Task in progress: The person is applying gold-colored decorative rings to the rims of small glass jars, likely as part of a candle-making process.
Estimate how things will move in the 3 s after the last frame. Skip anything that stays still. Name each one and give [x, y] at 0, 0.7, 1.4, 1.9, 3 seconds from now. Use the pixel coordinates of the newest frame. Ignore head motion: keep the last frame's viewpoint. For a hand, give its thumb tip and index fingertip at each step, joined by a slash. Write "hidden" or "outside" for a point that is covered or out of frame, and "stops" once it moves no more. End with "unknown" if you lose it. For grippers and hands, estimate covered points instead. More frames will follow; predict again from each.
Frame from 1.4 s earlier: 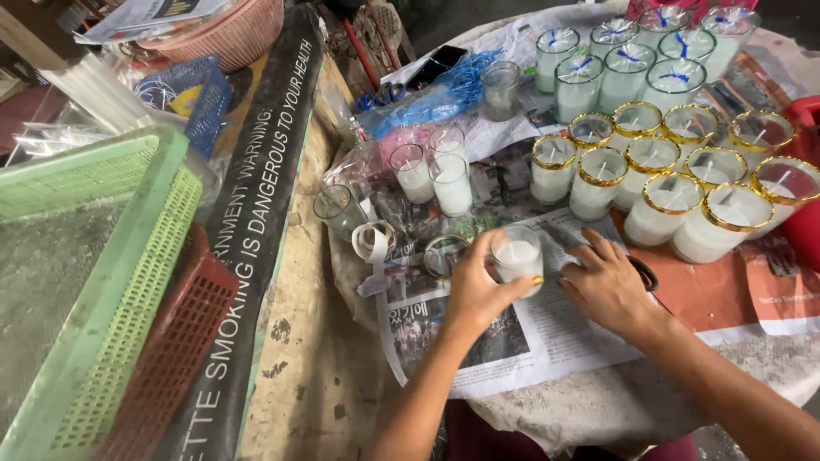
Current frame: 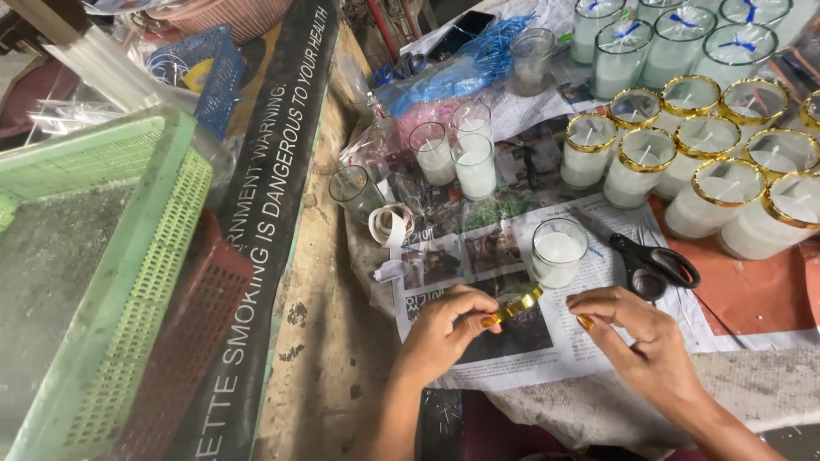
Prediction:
roll of gold decorative tape: [514, 307] [528, 308] [521, 304] [518, 307] [471, 252]
left hand: [494, 321]/[496, 316] [546, 342]/[540, 335] [536, 339]/[533, 335] [538, 340]/[532, 335] [499, 275]/[483, 279]
right hand: [590, 320]/[569, 313] [563, 331]/[560, 305] [576, 320]/[561, 315] [564, 319]/[555, 303] [618, 270]/[615, 272]

